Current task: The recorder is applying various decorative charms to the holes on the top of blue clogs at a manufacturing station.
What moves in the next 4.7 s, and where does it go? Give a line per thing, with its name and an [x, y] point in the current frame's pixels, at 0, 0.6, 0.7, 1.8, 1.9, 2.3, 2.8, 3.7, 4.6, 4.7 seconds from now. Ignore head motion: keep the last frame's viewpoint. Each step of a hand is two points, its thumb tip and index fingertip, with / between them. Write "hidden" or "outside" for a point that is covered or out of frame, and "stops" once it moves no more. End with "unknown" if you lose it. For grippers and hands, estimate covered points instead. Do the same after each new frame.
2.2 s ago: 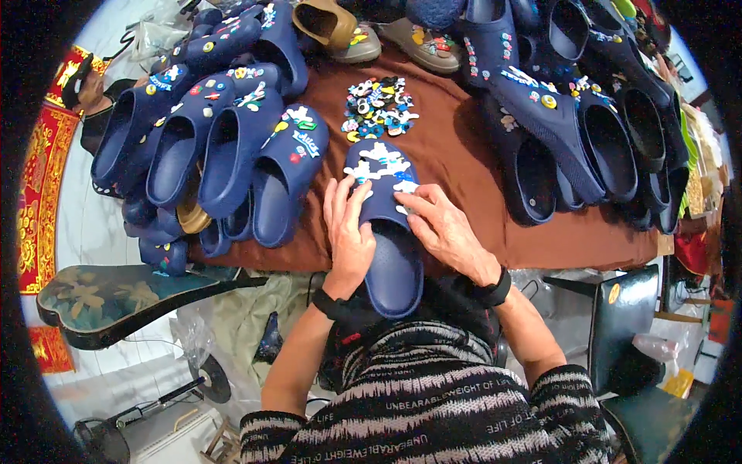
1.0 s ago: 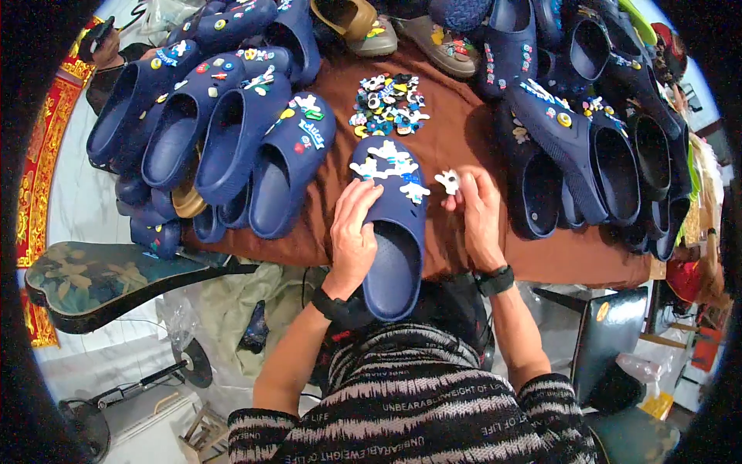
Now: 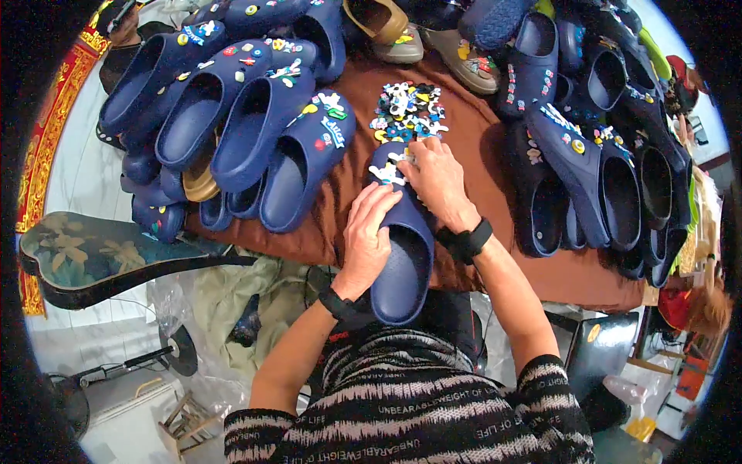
white and blue cartoon charm: [402, 157] [417, 126] [423, 118] hidden hidden hidden hidden hidden hidden hidden
white and blue cartoon charm: [419, 175] [419, 175] [419, 175] [416, 174] [415, 172] [409, 163] [390, 159] [411, 146] hidden hidden
white and blue cartoon charm: [386, 174] [386, 174] [386, 174] [386, 174] [386, 174] [386, 174] [386, 174] [386, 174] [367, 184] [369, 183]
right hand: [401, 165]/[414, 151] [416, 137]/[421, 127] [420, 129]/[425, 119] [413, 184]/[431, 179] [412, 182]/[432, 179] [402, 169]/[414, 171] [394, 155]/[395, 148] [413, 138]/[416, 139] [365, 198]/[376, 186] [365, 197]/[376, 185]

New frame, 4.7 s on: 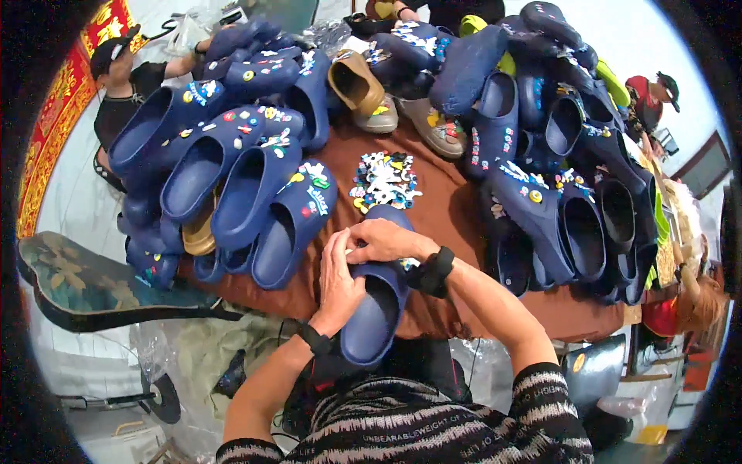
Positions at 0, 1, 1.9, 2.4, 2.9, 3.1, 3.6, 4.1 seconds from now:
white and blue cartoon charm: [409, 263] [396, 258] [404, 257] [408, 270] [429, 206] [409, 191] hidden hidden
left hand: [354, 275]/[345, 230] [344, 279]/[357, 248] [343, 278]/[356, 249] [343, 281]/[358, 251] [356, 276]/[367, 248] [355, 287]/[361, 255] [368, 290]/[380, 266] [362, 287]/[382, 267]
right hand: [346, 260]/[355, 249] [393, 269]/[402, 256] [395, 260]/[403, 251] [400, 279]/[408, 268] [424, 199]/[431, 204] [411, 177]/[410, 178] [403, 197]/[403, 189] [383, 204]/[383, 193]

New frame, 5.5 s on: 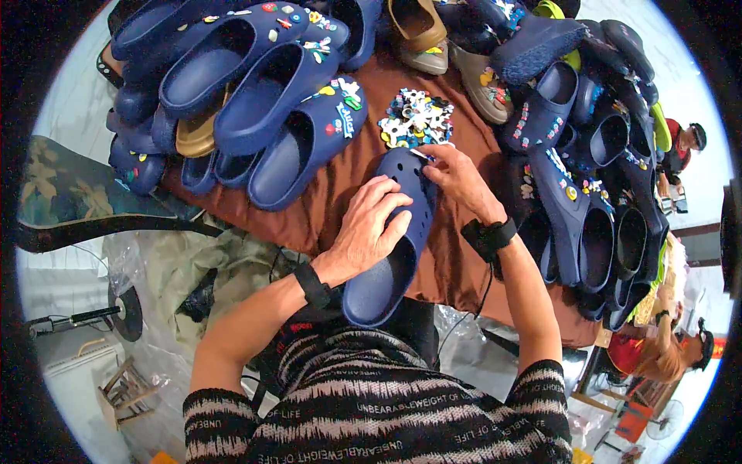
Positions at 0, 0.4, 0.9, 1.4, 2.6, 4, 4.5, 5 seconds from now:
white and blue figure charm: [421, 155] [431, 153] [414, 168] [411, 170] [425, 168] stops
white and blue figure charm: hidden hidden hidden hidden [445, 145] [432, 187] stops
right hand: [426, 170]/[422, 151] [436, 158]/[431, 158] [424, 181]/[425, 170] [421, 192]/[421, 177] [445, 144]/[455, 142] [441, 202]/[443, 192] [441, 214]/[437, 195] [441, 197]/[443, 184]

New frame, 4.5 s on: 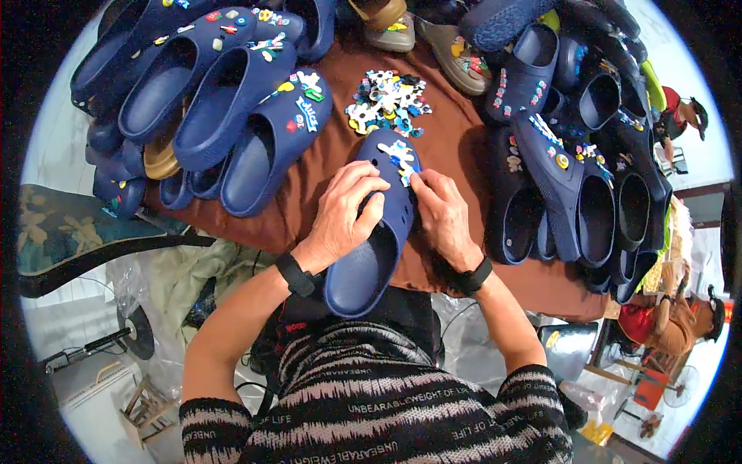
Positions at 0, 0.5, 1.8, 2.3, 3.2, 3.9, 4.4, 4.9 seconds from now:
white and blue figure charm: [407, 172] [409, 172] [412, 179] [410, 177] [414, 170] [401, 173] [415, 164] [424, 162]
right hand: [422, 197]/[415, 178] [418, 179]/[420, 165] [424, 197]/[423, 180] [426, 191]/[422, 179] [424, 174]/[422, 175] [406, 191]/[410, 179] [425, 174]/[420, 170] [434, 168]/[432, 167]

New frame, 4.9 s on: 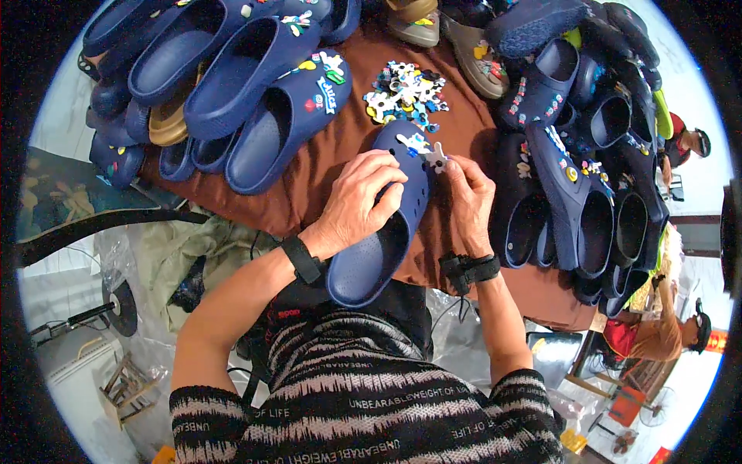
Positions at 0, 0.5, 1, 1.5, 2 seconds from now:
white and blue figure charm: [437, 158] [423, 159] [425, 161] [424, 154] [419, 157]
right hand: [447, 165]/[445, 164] [426, 178]/[431, 168] [433, 175]/[436, 168] [428, 170]/[432, 166] [421, 173]/[428, 171]

